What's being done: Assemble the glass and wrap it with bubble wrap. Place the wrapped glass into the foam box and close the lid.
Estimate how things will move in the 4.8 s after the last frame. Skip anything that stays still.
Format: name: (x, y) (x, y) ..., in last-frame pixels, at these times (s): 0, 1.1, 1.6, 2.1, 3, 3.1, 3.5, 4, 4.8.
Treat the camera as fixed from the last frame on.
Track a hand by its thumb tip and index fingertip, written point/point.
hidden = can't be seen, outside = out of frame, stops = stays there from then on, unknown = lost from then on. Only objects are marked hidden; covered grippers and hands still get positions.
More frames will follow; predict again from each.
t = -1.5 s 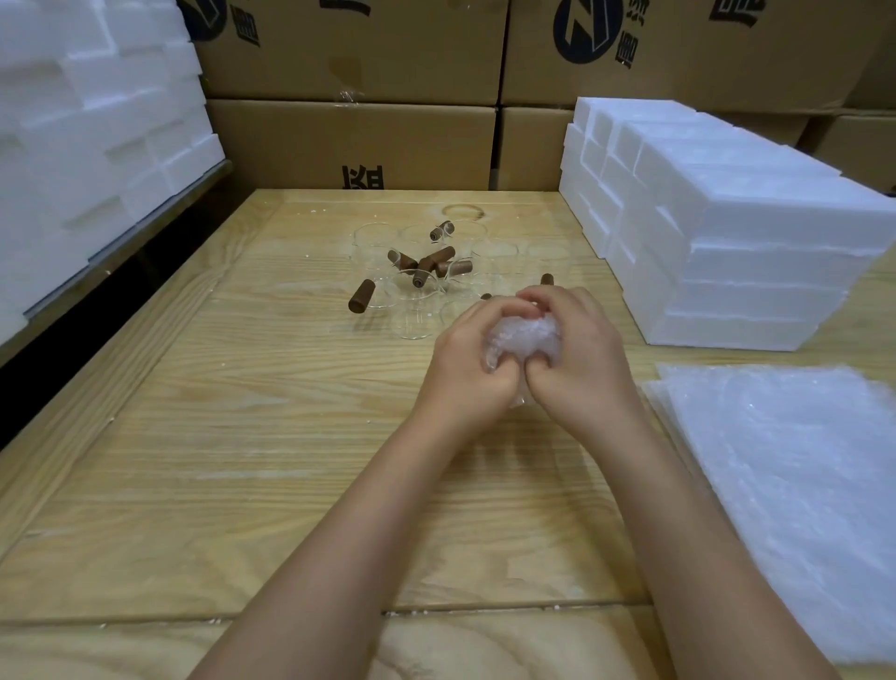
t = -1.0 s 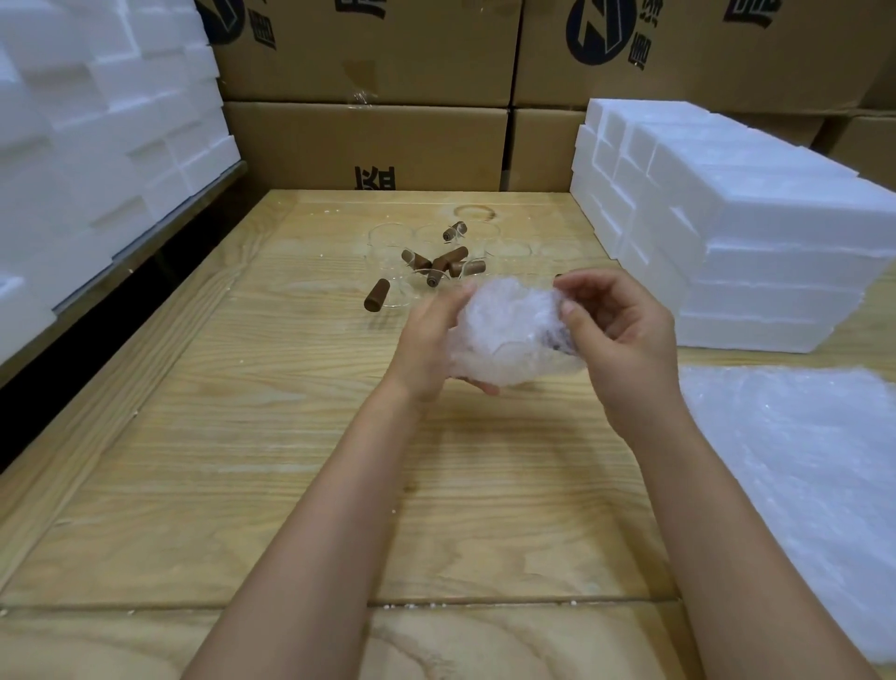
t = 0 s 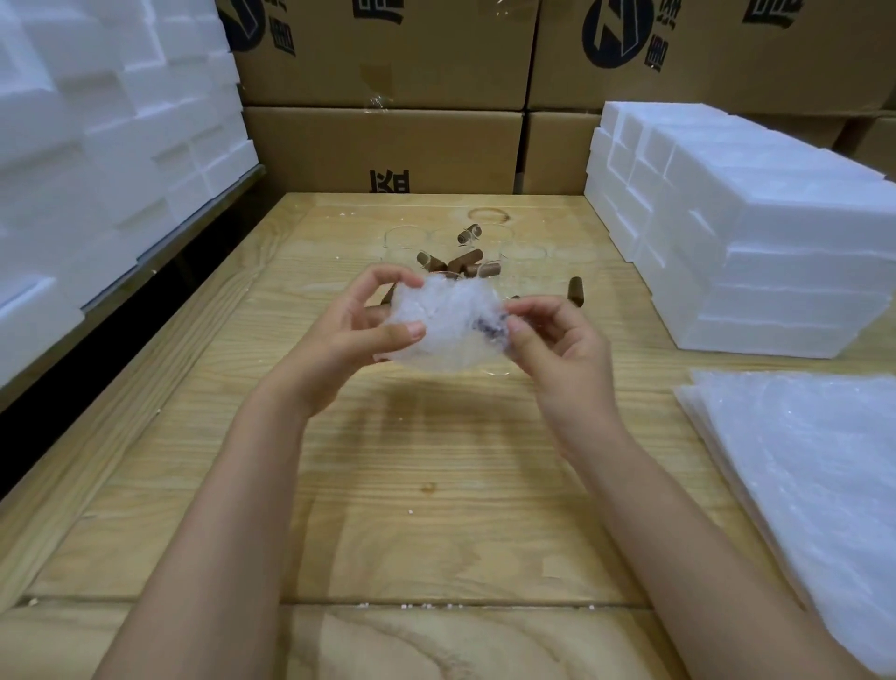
bubble-wrapped glass cup: (448, 322) (385, 330) stops
white foam box lid: (809, 222) (809, 222) (809, 222) (732, 264) (540, 370) (540, 367) (528, 354) (284, 360) (291, 419)
white foam box base: (801, 272) (801, 272) (801, 272) (713, 334) (543, 455) (541, 446) (535, 439) (523, 404) (539, 412)
left hand: (422, 332)/(424, 285) (361, 283)/(354, 241) (693, 209)/(674, 211) unknown
right hand: (503, 322)/(504, 312) (547, 307)/(521, 314) outside unknown

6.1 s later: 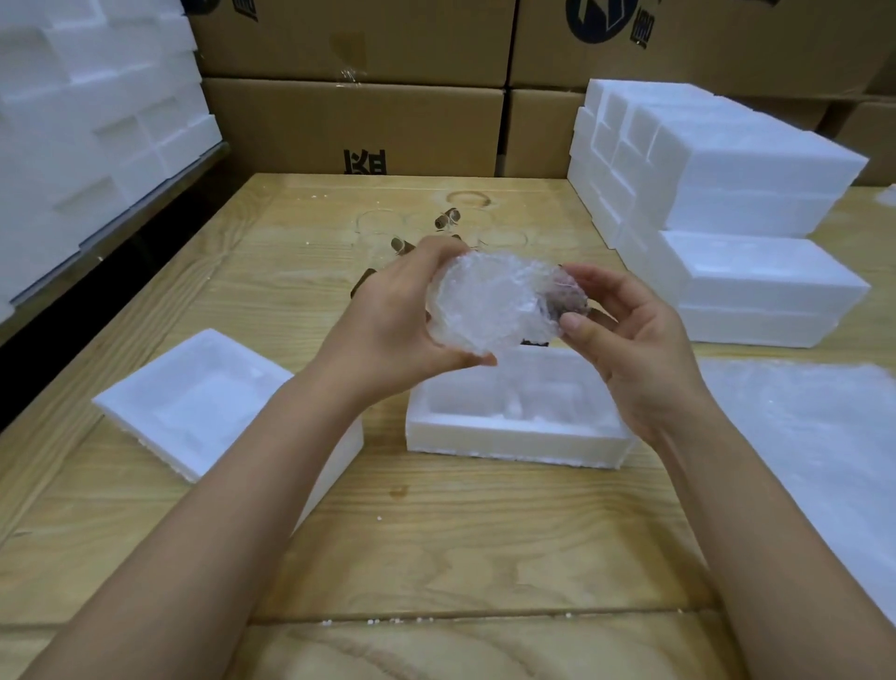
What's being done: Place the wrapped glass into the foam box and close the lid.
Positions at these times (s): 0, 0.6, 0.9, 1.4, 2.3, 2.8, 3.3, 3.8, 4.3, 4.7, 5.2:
bubble-wrapped glass cup: (498, 300) (492, 285) (484, 298) (488, 301) (484, 371) (484, 374) (487, 375) (487, 375) (487, 375) hidden hidden
white foam box lid: (224, 421) (224, 421) (224, 421) (224, 421) (224, 421) (224, 421) (257, 438) (374, 222) (553, 279) (538, 354) (522, 371)
left hand: (501, 362)/(468, 254) (477, 339)/(476, 207) (443, 274)/(460, 283) (463, 305)/(466, 263) (439, 403)/(440, 366) (386, 336)/(432, 282) (222, 369)/(249, 336) (266, 180)/(253, 134) (418, 230)/(398, 183) (442, 347)/(420, 263) (417, 371)/(431, 294)
right hand: (555, 323)/(563, 273) (577, 266)/(562, 273) (556, 267)/(558, 308) (555, 274)/(555, 311) (528, 369)/(536, 366) (523, 372)/(523, 367) (558, 313)/(555, 324) (584, 272)/(534, 274) (698, 249)/(623, 261) (619, 329)/(608, 291) (609, 358)/(621, 293)

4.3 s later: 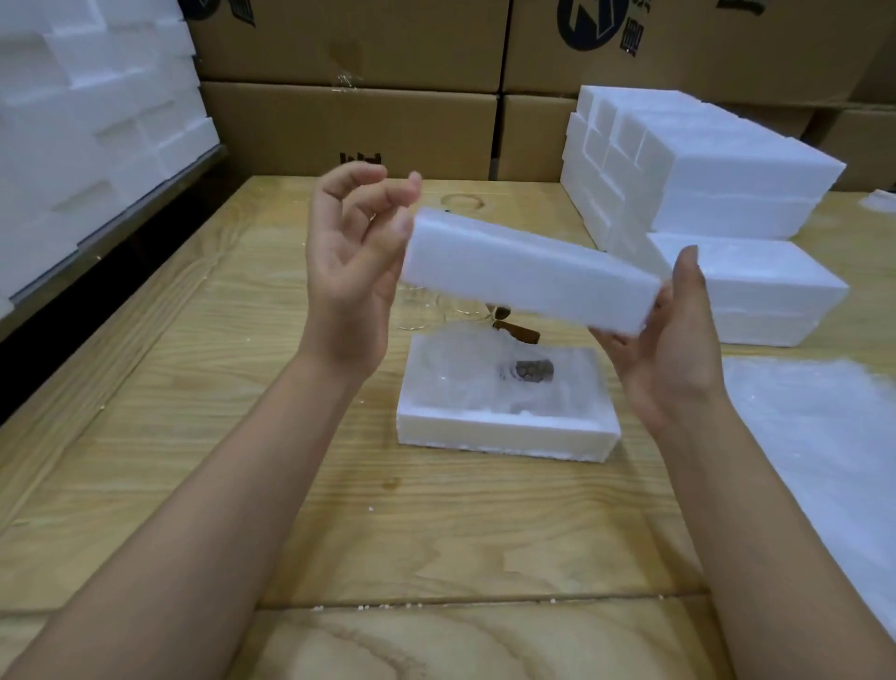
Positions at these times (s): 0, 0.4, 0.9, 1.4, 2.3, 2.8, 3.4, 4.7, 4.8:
white foam box lid: (529, 272) (517, 343) (503, 360) (500, 371) (504, 368) (466, 347) (239, 195) hidden hidden
white foam box base: (507, 405) (507, 405) (507, 405) (507, 405) (501, 435) (464, 410) (261, 273) hidden hidden
left hand: (409, 229)/(389, 184) (431, 341)/(411, 262) (407, 365)/(423, 292) (415, 378)/(435, 324) (424, 445)/(432, 318) (371, 407)/(403, 290) (211, 265)/(201, 147) unknown
right hand: (678, 249)/(607, 261) (602, 325)/(593, 289) (593, 353)/(605, 291) (602, 358)/(606, 344) (552, 459)/(587, 337) (556, 425)/(557, 311) (339, 297)/(371, 161) unknown

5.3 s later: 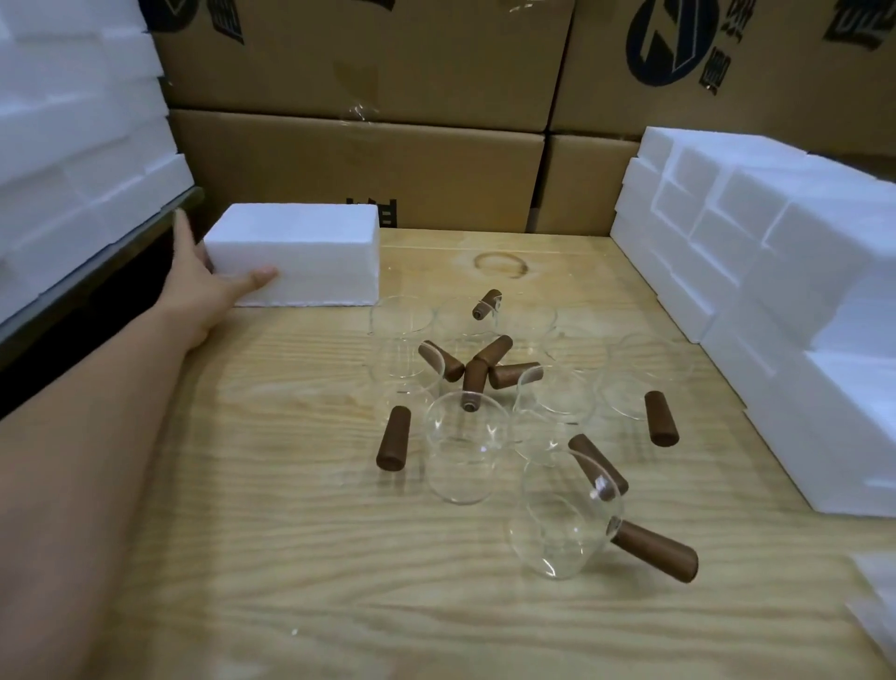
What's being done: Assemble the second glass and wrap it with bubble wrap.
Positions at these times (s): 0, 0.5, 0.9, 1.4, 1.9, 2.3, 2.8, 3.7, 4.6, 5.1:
glass cup with wooden handle: (564, 513) (564, 513) (564, 513) (568, 515) (576, 529) (595, 574) (588, 557) (601, 594) (570, 540) (585, 540)

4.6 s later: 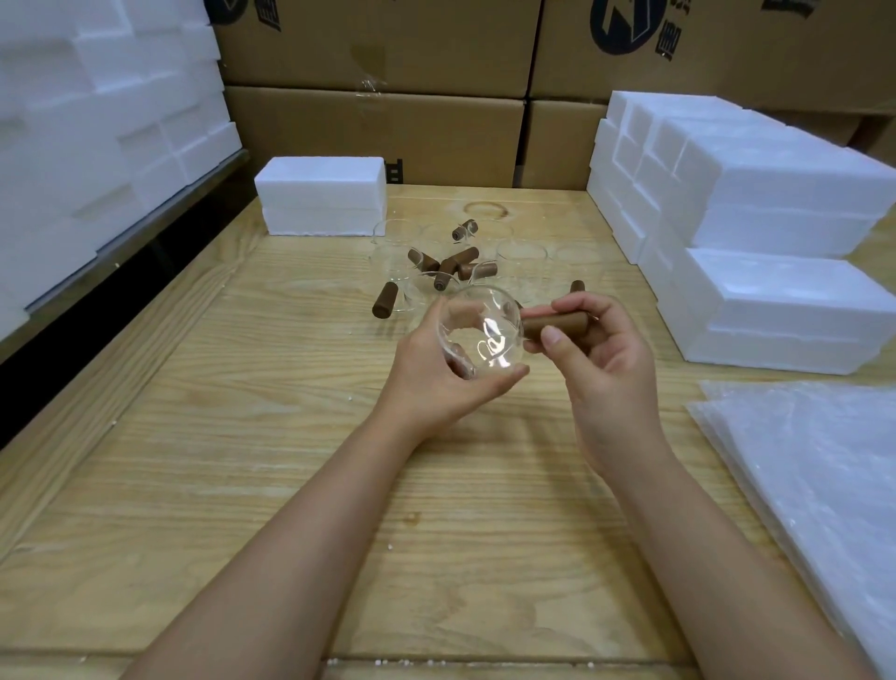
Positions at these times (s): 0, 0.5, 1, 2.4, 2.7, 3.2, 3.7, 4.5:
glass cup with wooden handle: (482, 329) (496, 340) (506, 351) (487, 336) (497, 347) (509, 353) (498, 350) (492, 336)
left hand: (526, 368)/(489, 309) (530, 381)/(482, 258) (531, 388)/(502, 286) (516, 366)/(487, 286) (519, 381)/(494, 296) (509, 375)/(495, 302) (525, 383)/(486, 308) (539, 376)/(472, 267)
right hand: (538, 332)/(548, 309) (562, 313)/(552, 335) (544, 309)/(540, 326) (501, 337)/(508, 319) (520, 311)/(529, 340) (455, 353)/(535, 330) (558, 310)/(532, 334) (575, 296)/(564, 319)

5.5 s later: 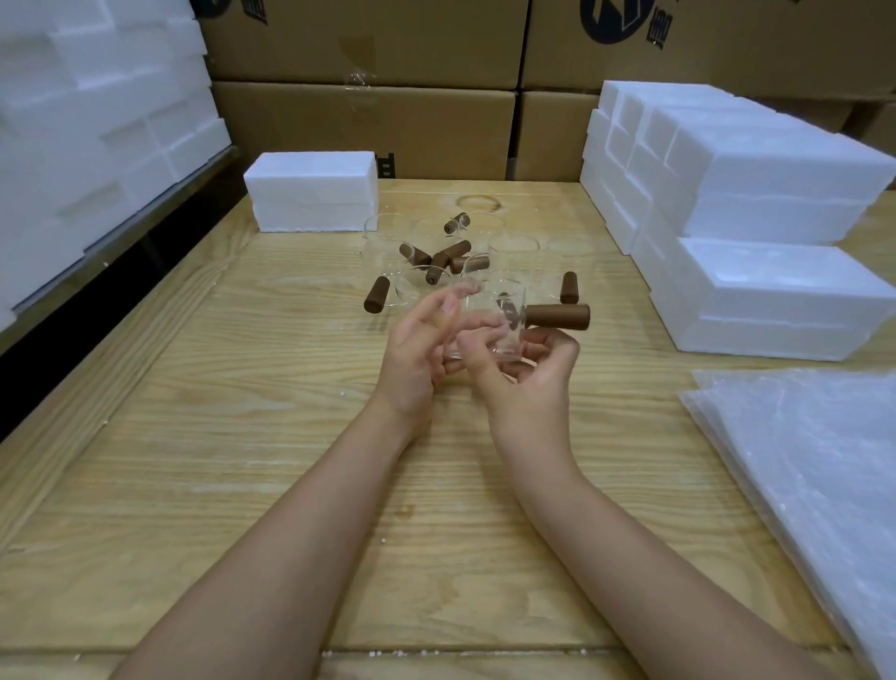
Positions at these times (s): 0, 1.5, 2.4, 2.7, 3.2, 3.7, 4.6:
glass cup with wooden handle: (487, 321) (516, 280) (514, 292) (507, 292) (492, 295) (510, 297) (499, 300)
left hand: (455, 297)/(477, 290) (490, 309)/(469, 254) (513, 326)/(378, 231) (520, 322)/(460, 254) (518, 337)/(468, 262) (493, 303)/(452, 262) (507, 335)/(470, 272)
right hand: (462, 334)/(523, 327) (528, 295)/(540, 295) (534, 295)/(516, 299) (544, 294)/(482, 307) (535, 297)/(516, 299) (545, 298)/(498, 310) (519, 307)/(524, 303)

